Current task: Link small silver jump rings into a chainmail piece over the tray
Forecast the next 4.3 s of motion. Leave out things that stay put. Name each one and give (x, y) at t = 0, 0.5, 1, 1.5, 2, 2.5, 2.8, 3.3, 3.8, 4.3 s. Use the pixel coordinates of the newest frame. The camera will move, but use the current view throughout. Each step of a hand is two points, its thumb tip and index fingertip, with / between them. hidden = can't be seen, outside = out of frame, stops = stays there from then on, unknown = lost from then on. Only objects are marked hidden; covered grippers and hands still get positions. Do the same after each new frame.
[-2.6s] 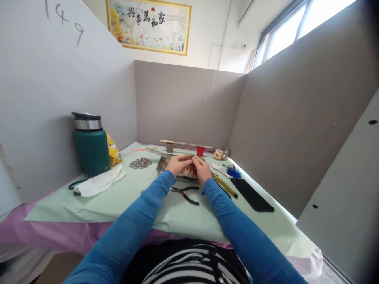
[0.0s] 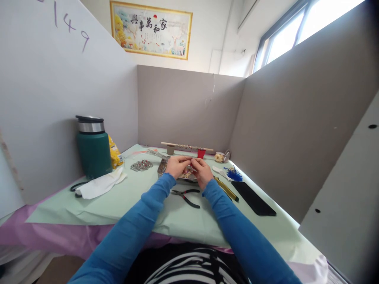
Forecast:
right hand: (193, 159)/(192, 161) (194, 158)/(193, 161) (192, 162)/(192, 161) (196, 159)/(195, 160) (195, 161)/(195, 162) (190, 161)/(191, 170) (190, 162)/(190, 170) (195, 160)/(195, 162) (191, 162)/(190, 164) (188, 164)/(190, 169)

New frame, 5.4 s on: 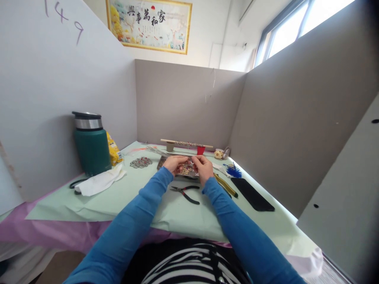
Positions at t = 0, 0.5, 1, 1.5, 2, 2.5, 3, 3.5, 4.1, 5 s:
small chainmail piece: (190, 159) (186, 160) (187, 160) (191, 162) (198, 162) (199, 162) (199, 161) (199, 162) (199, 162) (194, 161)
left hand: (189, 158)/(189, 160) (186, 158)/(186, 159) (187, 158)/(188, 160) (191, 162)/(190, 164) (195, 167)/(193, 171) (196, 170)/(193, 174) (196, 169)/(193, 173) (195, 169)/(194, 173) (195, 169)/(193, 172) (195, 164)/(194, 167)
right hand: (193, 157)/(193, 159) (189, 173)/(189, 172) (187, 170)/(187, 170) (193, 163)/(192, 163) (198, 156)/(199, 156) (200, 154)/(200, 154) (200, 155)/(200, 153) (200, 155)/(201, 153) (199, 156)/(199, 153) (196, 158)/(196, 160)

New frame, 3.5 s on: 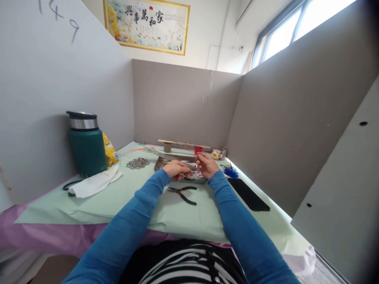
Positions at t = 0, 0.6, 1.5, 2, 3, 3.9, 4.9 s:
small chainmail piece: (196, 163) (196, 163) (191, 161) (187, 159) (184, 162) (189, 163) (188, 158)
left hand: (192, 170)/(191, 173) (192, 170)/(190, 173) (192, 165)/(191, 168) (186, 157)/(187, 160) (184, 165)/(185, 170) (190, 165)/(186, 171) (188, 156)/(188, 162)
right hand: (197, 155)/(198, 154) (196, 156)/(196, 154) (193, 159)/(193, 161) (192, 159)/(190, 157) (186, 162)/(186, 165) (190, 162)/(190, 163) (192, 158)/(191, 161)

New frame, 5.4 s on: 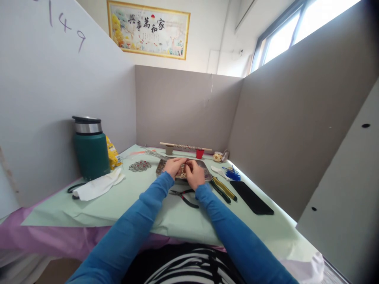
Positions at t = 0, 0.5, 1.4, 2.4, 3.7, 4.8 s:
black and red handled pliers: (184, 196) (184, 196) (184, 196) (184, 196) (186, 193) (193, 171)
right hand: (186, 165)/(185, 166) (187, 162)/(186, 167) (191, 160)/(191, 161) (184, 165)/(184, 172) (186, 194)/(186, 193) (194, 173)/(190, 171)

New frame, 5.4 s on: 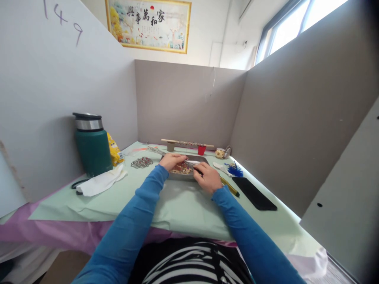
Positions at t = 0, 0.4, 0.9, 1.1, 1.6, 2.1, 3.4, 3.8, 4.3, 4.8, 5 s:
black and red handled pliers: (195, 169) (196, 169) (196, 169) (195, 169) (196, 169) (195, 170) (196, 169) (196, 169) (196, 170) (188, 185) (182, 195)
small chainmail piece: (187, 159) (187, 160) (185, 158) (186, 158) (187, 159) (187, 160) (186, 159) (186, 160) (186, 161) (180, 153) (183, 156)
left hand: (189, 157)/(189, 159) (188, 158)/(188, 161) (187, 155)/(189, 158) (187, 155)/(189, 158) (187, 157)/(188, 159) (187, 158)/(188, 161) (187, 157)/(188, 159) (188, 157)/(188, 161) (190, 160)/(188, 162) (181, 149)/(182, 152) (185, 149)/(185, 154)
right hand: (195, 170)/(192, 168) (195, 171)/(191, 169) (196, 170)/(192, 167) (196, 170)/(191, 169) (197, 171)/(191, 170) (197, 171)/(191, 170) (196, 171)/(192, 169) (196, 171)/(193, 169) (196, 171)/(193, 170) (186, 187)/(183, 183) (183, 187)/(182, 184)

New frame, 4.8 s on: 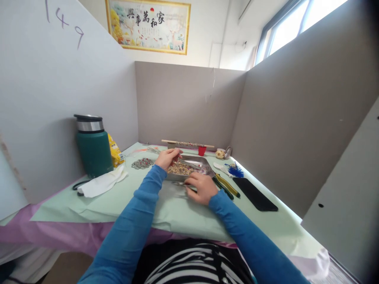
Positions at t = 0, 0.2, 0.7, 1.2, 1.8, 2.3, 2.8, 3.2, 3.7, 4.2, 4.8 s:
black and red handled pliers: (188, 186) (183, 196) stops
small chainmail piece: (181, 154) (183, 156) (190, 158) (192, 158) (190, 159) (190, 158) (192, 160) stops
left hand: (181, 149)/(182, 153) (185, 150)/(185, 155) (193, 155)/(189, 158) (191, 156)/(190, 156) (191, 156)/(190, 157) (192, 155)/(191, 157) (191, 156)/(192, 158) (192, 158)/(193, 158) (195, 162)/(195, 163) (192, 158)/(192, 160) (192, 157)/(193, 160)
right hand: (187, 188)/(184, 184) (184, 188)/(182, 185) (193, 160)/(190, 160) (195, 158)/(193, 158) (192, 161)/(191, 162) (194, 159)/(193, 159) (196, 158)/(194, 160) (199, 157)/(198, 156) (197, 158)/(197, 160) stops

